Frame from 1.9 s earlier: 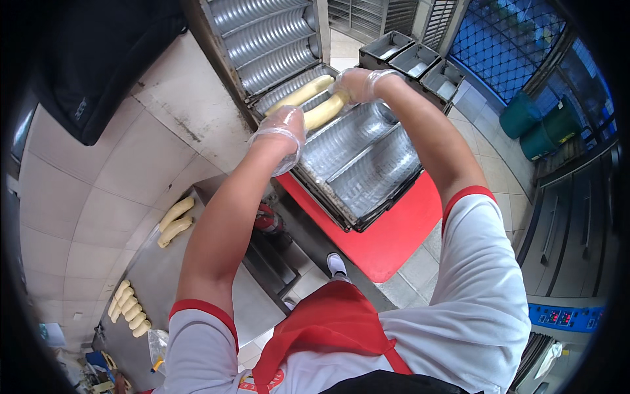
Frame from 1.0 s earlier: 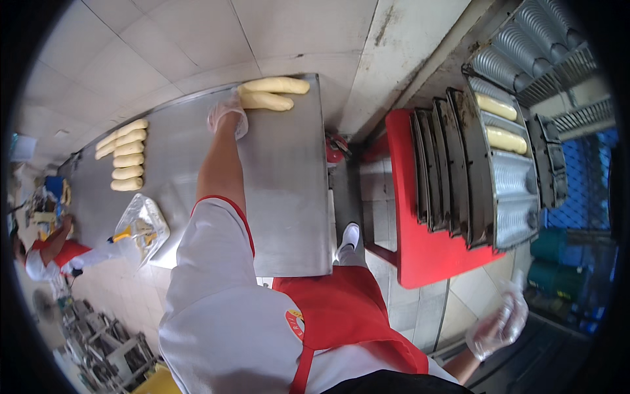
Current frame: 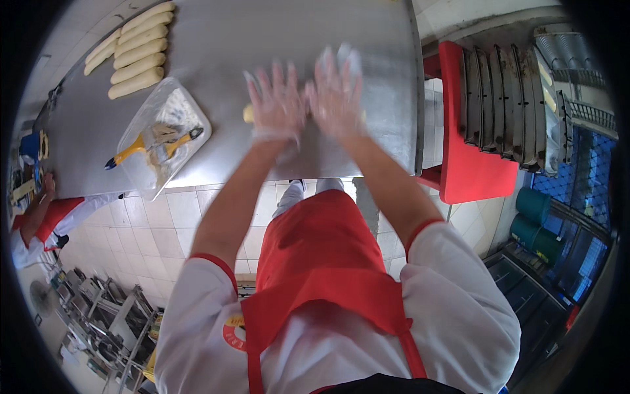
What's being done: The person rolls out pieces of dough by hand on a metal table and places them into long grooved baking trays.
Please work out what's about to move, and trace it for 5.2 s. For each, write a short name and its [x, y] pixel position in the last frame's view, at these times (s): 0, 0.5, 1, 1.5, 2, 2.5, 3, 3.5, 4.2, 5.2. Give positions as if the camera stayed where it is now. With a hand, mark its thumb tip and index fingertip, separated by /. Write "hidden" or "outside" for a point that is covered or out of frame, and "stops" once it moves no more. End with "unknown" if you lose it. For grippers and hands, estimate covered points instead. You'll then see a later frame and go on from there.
pale dough log: [305, 114] [297, 124] [318, 121] [314, 131] [321, 131] [323, 130] [321, 128] [317, 130] [325, 129] [325, 126]
left hand: [298, 96]/[288, 67] [265, 141]/[259, 122] [303, 139]/[303, 105] [302, 127]/[299, 96] [282, 161]/[276, 129] [279, 155]/[279, 125] [291, 145]/[291, 121] [290, 145]/[290, 119] [281, 149]/[279, 125] [275, 154]/[270, 121]
right hand: [310, 91]/[319, 63] [321, 117]/[326, 92] [324, 131]/[321, 103] [315, 125]/[319, 95] [340, 136]/[340, 111] [353, 127]/[357, 96] [301, 141]/[300, 131] [332, 123]/[333, 118] [297, 140]/[295, 129] [440, 132]/[428, 127]

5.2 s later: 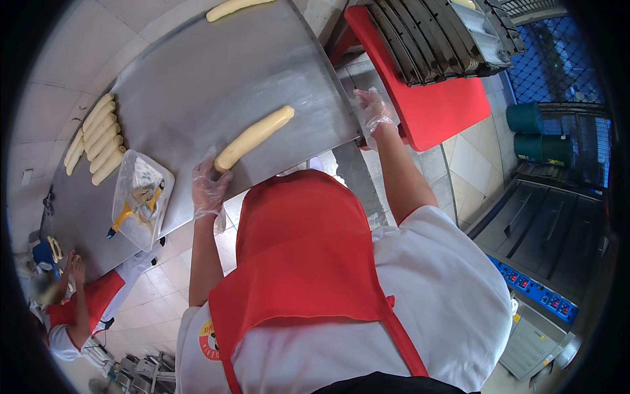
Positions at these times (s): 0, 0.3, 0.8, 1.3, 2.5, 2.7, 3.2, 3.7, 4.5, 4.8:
pale dough log: [255, 135] [250, 140] [250, 138] [250, 138] [247, 133] [249, 133] [248, 134] [463, 20] [474, 23] [468, 22]
left hand: [229, 176]/[214, 152] [227, 182]/[208, 163] [209, 192]/[185, 181] [372, 134]/[357, 141] [235, 164]/[219, 149] [216, 175]/[217, 165] [242, 149]/[232, 130] [447, 25]/outside [464, 24]/[460, 15] [457, 22]/[455, 12]
right hand: [369, 89]/[357, 90] [355, 99]/[343, 104] [394, 96]/[382, 100] [426, 50]/[354, 27] [270, 113]/[266, 93] [239, 148]/[229, 129] [264, 141]/[253, 118] [488, 37]/[473, 17] [479, 25]/[473, 14] [475, 25]/[469, 17]

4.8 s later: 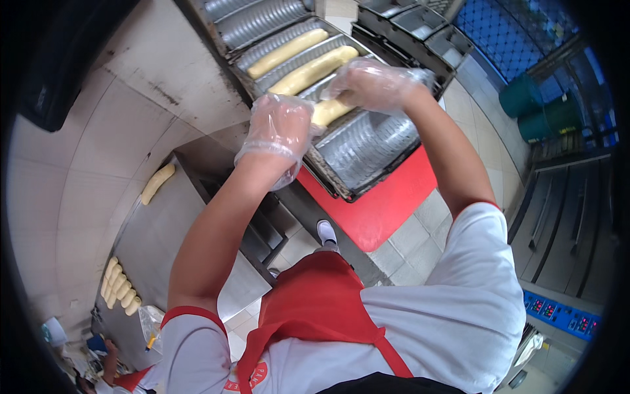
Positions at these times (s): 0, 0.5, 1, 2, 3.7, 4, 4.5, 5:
pale dough log: [332, 109] [349, 101] stops
pale dough log: [156, 182] [165, 177] [167, 214] [215, 293] [209, 288] [213, 281] [214, 270] [370, 132]
left hand: [310, 130]/[303, 114] [144, 201]/[147, 209] [148, 222]/[141, 220] [211, 316]/[196, 303] [194, 322]/[187, 310] [206, 314]/[191, 302] [193, 308]/[190, 275] [350, 167]/[336, 146]
right hand: [349, 101]/[336, 93] [324, 260]/[324, 237] [190, 249]/[169, 218] [213, 294]/[202, 284] [210, 281]/[193, 273] [217, 284]/[200, 274] [214, 308]/[212, 278] [405, 125]/[395, 113]

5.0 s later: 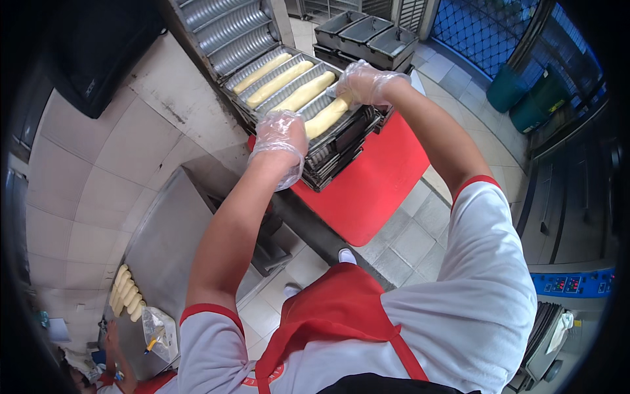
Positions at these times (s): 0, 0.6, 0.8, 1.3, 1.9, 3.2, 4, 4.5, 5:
pale dough log: [326, 117] [317, 124] [318, 126] [336, 126] hidden hidden hidden hidden hidden
hinged grooved baking tray lid: [226, 30] [226, 30] [226, 30] [236, 13] [304, 37] [302, 95] hidden hidden hidden
clear plastic tub with brushes: [160, 333] [160, 333] [160, 333] [160, 333] [160, 333] [160, 333] [160, 333] [160, 333] [149, 307]
left hand: [303, 136]/[293, 125] [307, 139]/[299, 127] [303, 145]/[299, 127] outside [305, 44]/[314, 14] [338, 237]/[311, 223] [268, 364]/[266, 363] outside outside
right hand: [349, 103]/[340, 96] [339, 114]/[324, 106] [342, 105]/[332, 96] [366, 134]/[372, 126] [365, 129]/[363, 134] [421, 186]/[403, 191] [266, 365]/[264, 365] [189, 340]/[193, 337] [161, 302]/[166, 301]

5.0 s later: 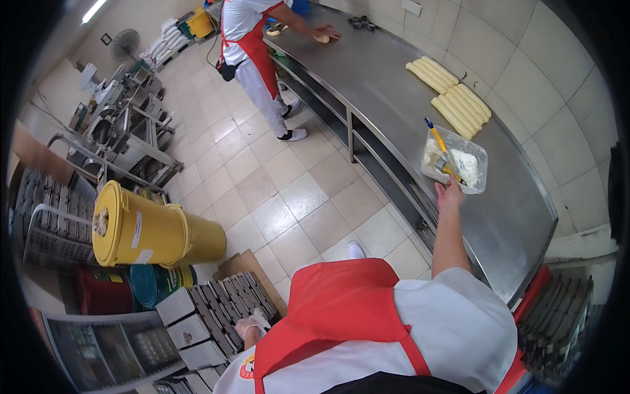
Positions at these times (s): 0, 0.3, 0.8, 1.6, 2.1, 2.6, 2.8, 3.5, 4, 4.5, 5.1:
clear plastic tub with brushes: [454, 160] [419, 172] [348, 163] hidden hidden hidden hidden hidden hidden hidden hidden
beige cloth rag: [100, 223] [100, 223] [100, 223] [100, 223] [100, 223] [100, 223] [100, 223] [100, 223] [100, 223] [98, 229] [142, 143]
crumpled clear plastic gloves: [258, 319] [246, 277] [239, 234] [220, 171] [161, 184] [117, 183] [132, 162] [122, 169] [113, 169] [128, 148] [167, 80]
left hand: [251, 318]/[249, 320] [243, 263]/[241, 264] [230, 230]/[229, 230] [206, 180]/[207, 181] [156, 188]/[156, 183] [115, 187]/[111, 191] [129, 163]/[130, 162] [124, 165]/[125, 166] [115, 168]/[115, 172] [98, 222]/[94, 231] [136, 138]/[136, 146]
right hand: [451, 174]/[449, 178] [424, 200]/[426, 200] [360, 188]/[360, 189] [283, 149]/[281, 152] [172, 173]/[173, 175] [135, 160]/[132, 159] [133, 151]/[128, 145] [123, 161]/[120, 164] [116, 161]/[108, 167] [131, 142]/[128, 144] [168, 73]/[169, 74]

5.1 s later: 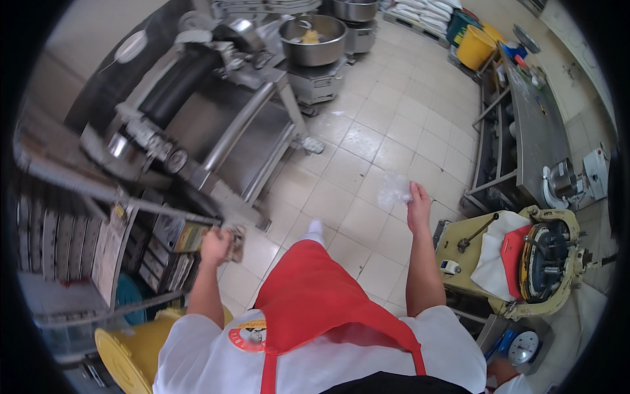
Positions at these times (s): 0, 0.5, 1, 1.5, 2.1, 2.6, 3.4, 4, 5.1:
beige cloth rag: [232, 243] [323, 162] [366, 75] [268, 58] [322, 68] [369, 82] outside outside hidden
crumpled clear plastic gloves: [394, 191] [438, 148] [459, 125] [465, 61] [448, 60] [438, 43] [416, 4] outside hidden
left hand: [228, 231]/[218, 232] [334, 147]/[320, 155] [364, 67]/[356, 70] [257, 47]/[248, 48] [242, 37]/[238, 42] [354, 71]/[353, 76] outside outside outside
right hand: [412, 187]/[409, 183] [441, 252]/[442, 253] [463, 121]/[462, 120] [465, 57]/[463, 54] [450, 56]/[449, 56] [438, 41]/[436, 39] [447, 45]/[448, 48] outside outside

